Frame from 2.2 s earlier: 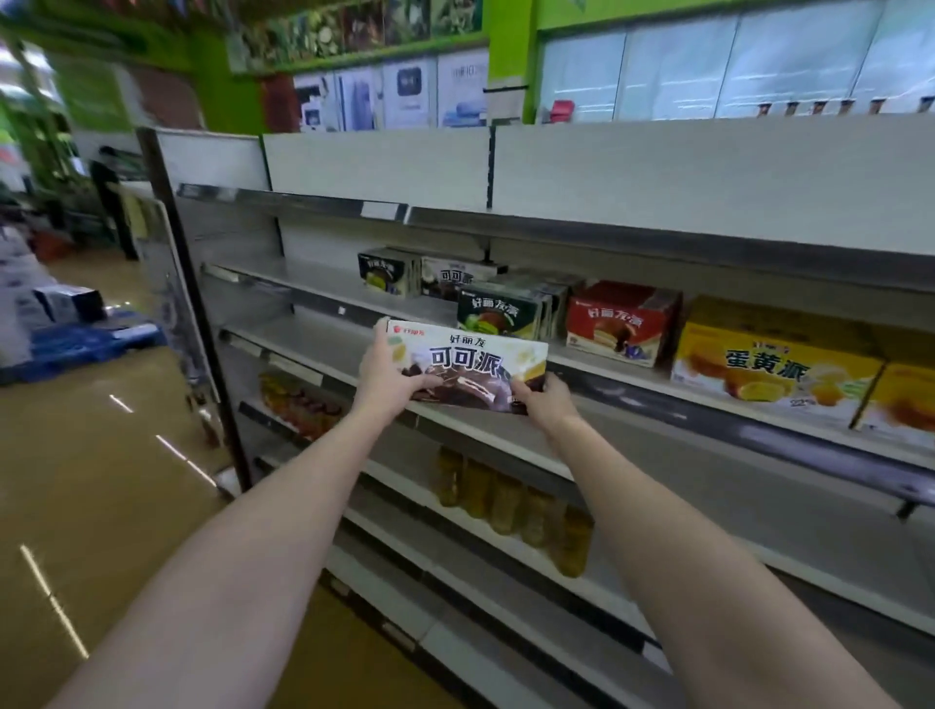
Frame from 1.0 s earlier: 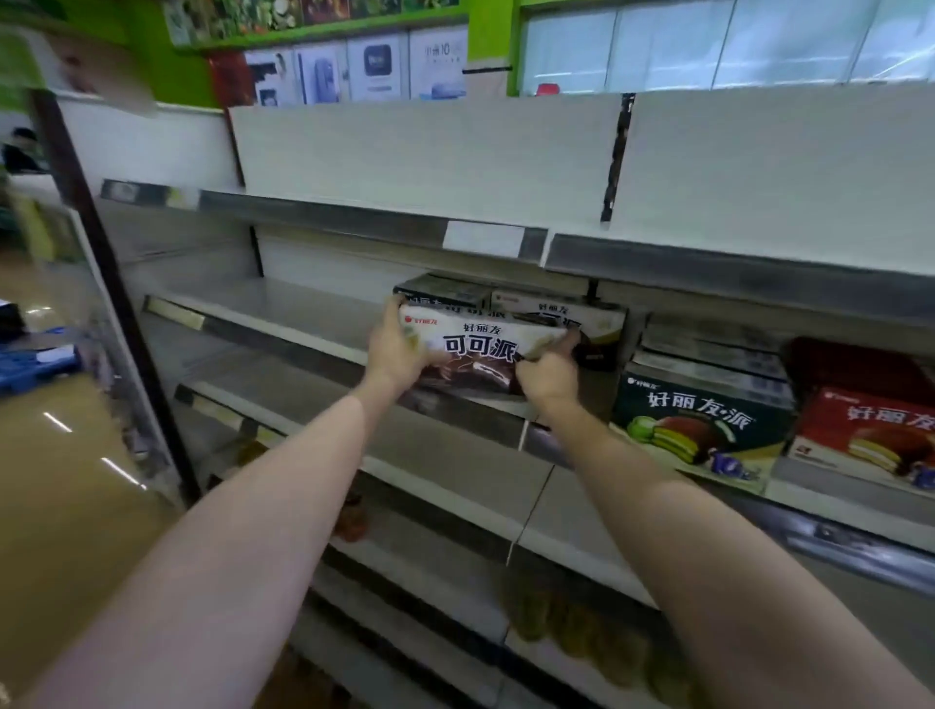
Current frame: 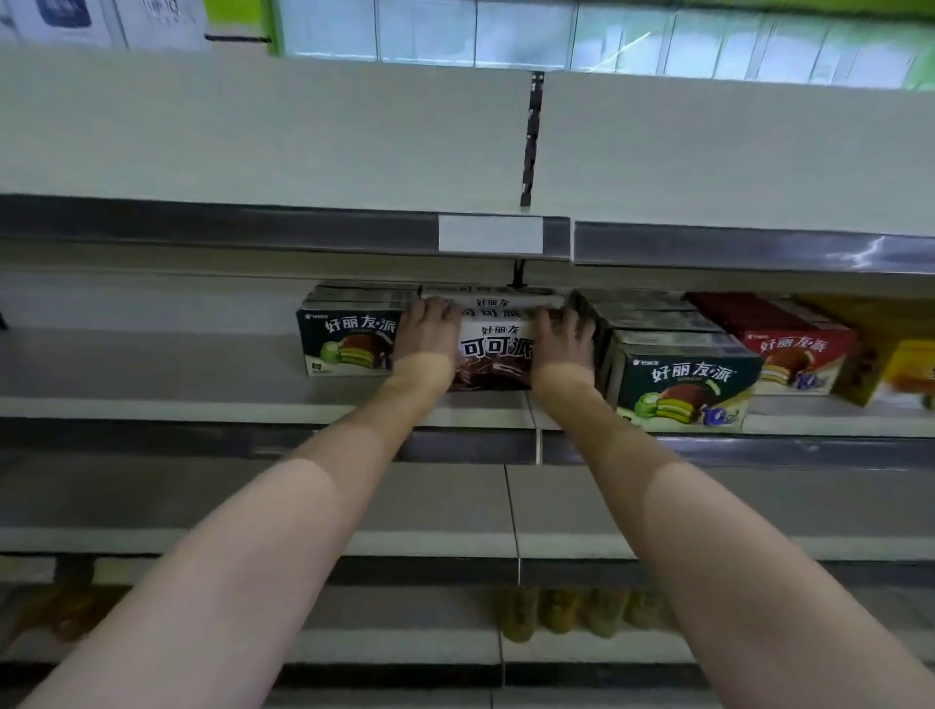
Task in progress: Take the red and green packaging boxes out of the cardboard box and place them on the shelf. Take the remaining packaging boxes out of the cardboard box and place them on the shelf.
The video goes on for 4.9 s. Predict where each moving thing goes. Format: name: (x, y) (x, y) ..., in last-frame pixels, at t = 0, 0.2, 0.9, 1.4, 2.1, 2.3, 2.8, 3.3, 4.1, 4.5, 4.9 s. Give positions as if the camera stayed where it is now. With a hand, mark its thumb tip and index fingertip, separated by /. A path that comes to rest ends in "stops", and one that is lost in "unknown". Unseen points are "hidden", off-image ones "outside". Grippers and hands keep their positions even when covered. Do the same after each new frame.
left hand: (457, 350)/(450, 302) (468, 347)/(464, 302) (454, 333)/(452, 294) (442, 330)/(456, 290) (502, 362)/(510, 349) (569, 379)/(575, 373) outside outside outside unknown
right hand: (550, 350)/(543, 308) (545, 348)/(552, 304) (528, 336)/(536, 293) (528, 342)/(535, 290) (560, 361)/(554, 342) (633, 384)/(626, 368) outside outside unknown

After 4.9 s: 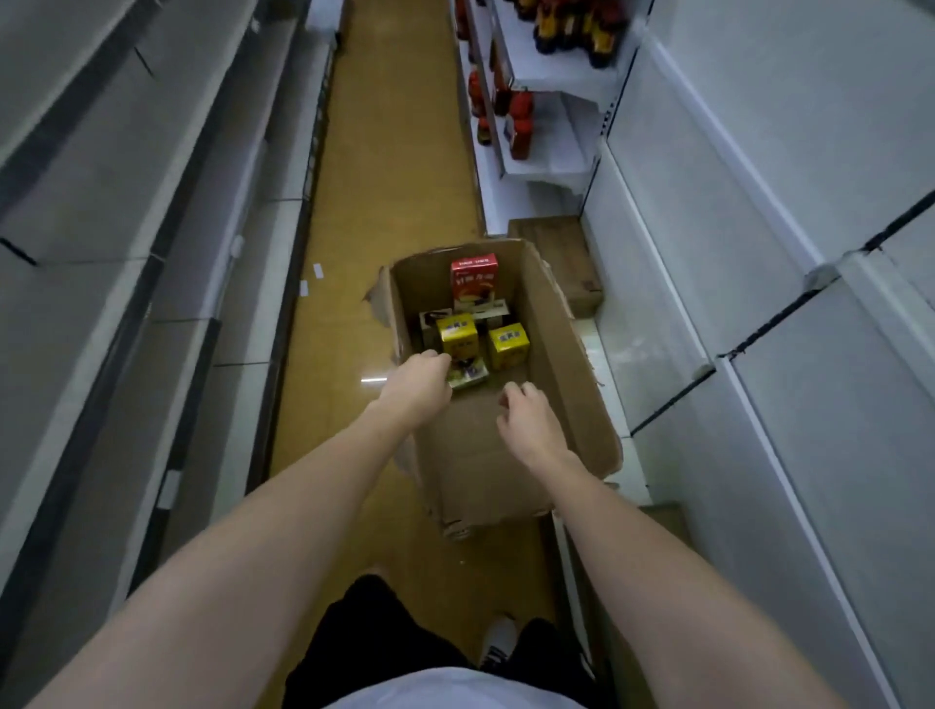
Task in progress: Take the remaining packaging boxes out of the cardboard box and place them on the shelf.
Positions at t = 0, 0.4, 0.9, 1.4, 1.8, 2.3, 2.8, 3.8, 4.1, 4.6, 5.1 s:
small yellow custard pie box: (459, 338) (459, 338) (459, 338) (470, 338) (476, 335) (449, 290) (174, 434) hidden hidden hidden hidden
small yellow custard pie box: (508, 345) (508, 345) (508, 345) (512, 339) (519, 351) (479, 330) (267, 440) hidden hidden hidden hidden
left hand: (444, 380)/(445, 377) (444, 320)/(448, 306) (457, 335)/(456, 308) (453, 344)/(461, 316) (463, 345)/(464, 312) (449, 315)/(432, 276) (158, 418)/(155, 410) unknown
right hand: (501, 410)/(503, 395) (477, 343)/(486, 327) (482, 344)/(492, 317) (484, 351)/(486, 322) (499, 348)/(500, 323) (464, 331)/(488, 297) (217, 425)/(251, 409) unknown

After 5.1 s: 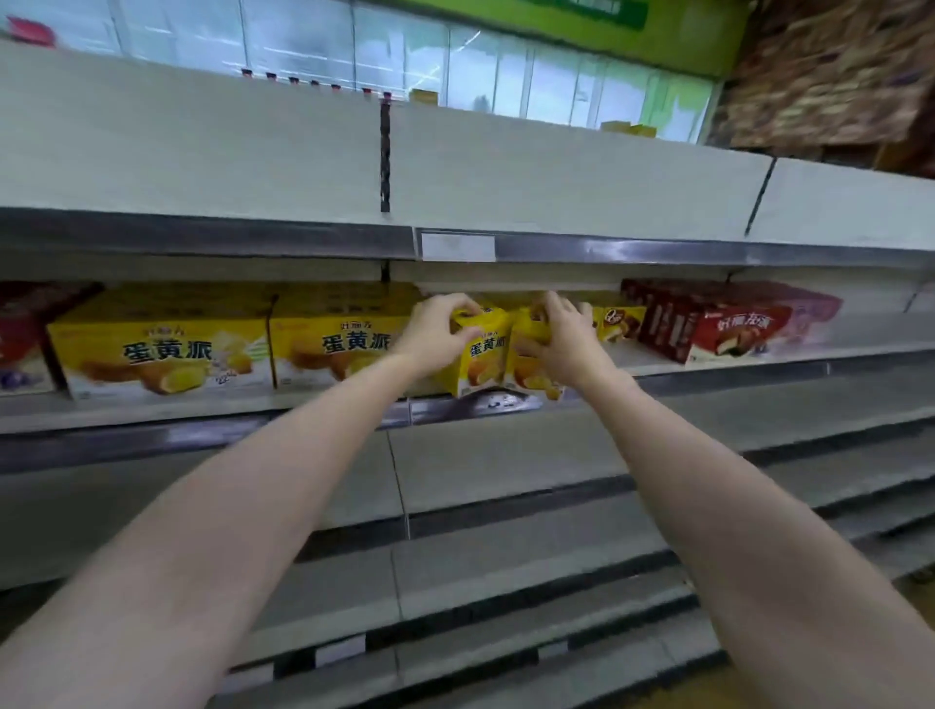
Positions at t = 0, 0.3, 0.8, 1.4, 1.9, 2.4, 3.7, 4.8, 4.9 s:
small yellow custard pie box: (475, 352) (493, 340) (499, 337) (503, 338) (501, 337) (499, 335) (520, 347) (487, 340) (489, 337)
small yellow custard pie box: (536, 355) (545, 346) (544, 342) (543, 339) (543, 336) (559, 332) (595, 342) stops
left hand: (483, 330)/(481, 315) (491, 329)/(490, 305) (486, 340)/(493, 301) (486, 331)/(489, 307) (483, 336)/(488, 300) (490, 338)/(479, 285) (530, 319)/(519, 317) (490, 314)/(453, 284) (484, 325)/(464, 297)
right hand: (520, 342)/(543, 305) (525, 331)/(544, 305) (525, 337)/(531, 304) (524, 347)/(524, 309) (522, 341)/(522, 303) (551, 323)/(565, 294) (541, 336)/(531, 316) (523, 336)/(511, 306) (517, 342)/(504, 312)

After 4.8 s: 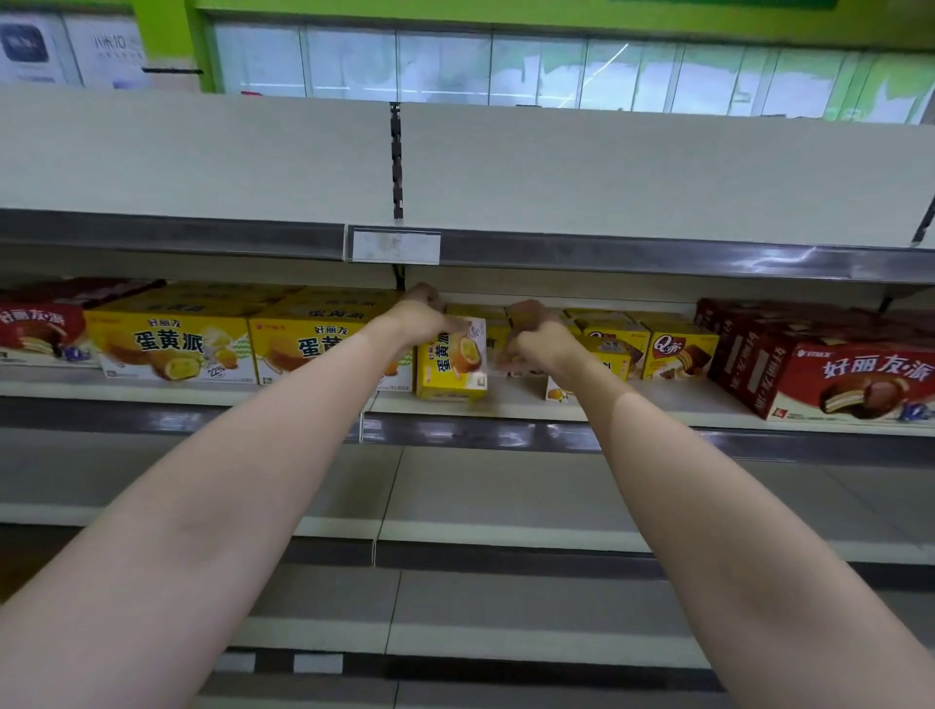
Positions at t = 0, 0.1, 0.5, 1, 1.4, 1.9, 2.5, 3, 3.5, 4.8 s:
small yellow custard pie box: (453, 357) (457, 354) (478, 353) (494, 356) (482, 365) (483, 367) (493, 365) (474, 361) stops
small yellow custard pie box: (587, 373) (587, 373) (587, 373) (587, 373) (587, 373) (587, 373) (587, 374) (587, 376) (591, 337) (573, 351)
left hand: (468, 327)/(439, 292) (462, 340)/(451, 307) (476, 339)/(462, 319) (487, 341)/(488, 322) (475, 362)/(474, 326) (471, 360)/(479, 330) (498, 340)/(511, 323) (522, 350)/(532, 343) (578, 349)/(544, 325) (551, 352)/(558, 309)
right hand: (512, 357)/(507, 321) (503, 364)/(498, 327) (499, 338)/(510, 343) (507, 350)/(509, 307) (509, 349)/(517, 328) (522, 363)/(509, 328) (572, 363)/(571, 333) (547, 366)/(563, 336) (626, 344)/(603, 321) (575, 377)/(587, 349)

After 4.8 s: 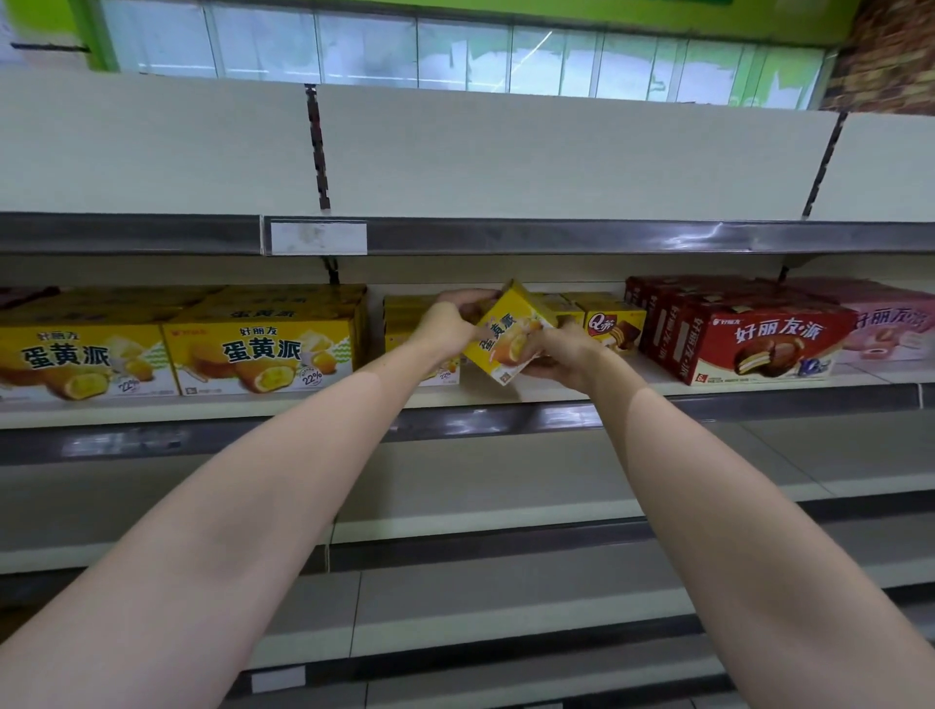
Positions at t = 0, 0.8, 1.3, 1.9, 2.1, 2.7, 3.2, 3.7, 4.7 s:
small yellow custard pie box: (510, 335) (537, 354) (496, 353) (490, 352) (491, 354) (491, 354) (491, 354) hidden hidden
left hand: (490, 337)/(494, 295) (507, 350)/(506, 331) (471, 342)/(468, 311) (456, 333)/(459, 337) (449, 336)/(457, 330) (497, 388)/(504, 388) outside outside outside
right hand: (515, 360)/(526, 333) (562, 358)/(576, 324) (506, 352)/(515, 324) (508, 359)/(532, 316) (495, 366)/(537, 321) (537, 404)/(536, 385) outside outside outside

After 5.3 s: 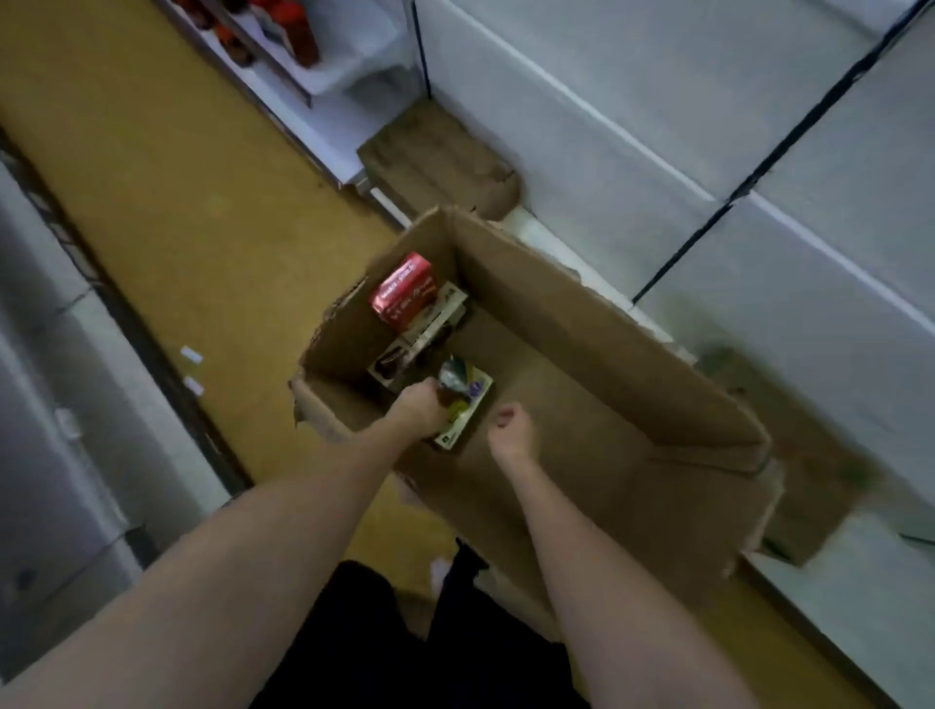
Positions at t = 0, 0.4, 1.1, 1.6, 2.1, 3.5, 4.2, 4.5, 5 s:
dark green matcha pie box: (459, 401) (455, 400) (452, 367) (443, 337) (446, 355) hidden hidden hidden hidden
red chocolate pie box: (405, 292) (405, 292) (405, 292) (416, 284) (459, 296) hidden hidden hidden hidden
left hand: (446, 406)/(437, 395) (440, 395)/(430, 381) (424, 346)/(429, 338) (402, 322)/(383, 276) (427, 311)/(418, 282) unknown
right hand: (495, 428)/(496, 418) (461, 419)/(486, 408) (459, 362)/(475, 369) (446, 321)/(472, 329) (453, 337)/(479, 347) unknown

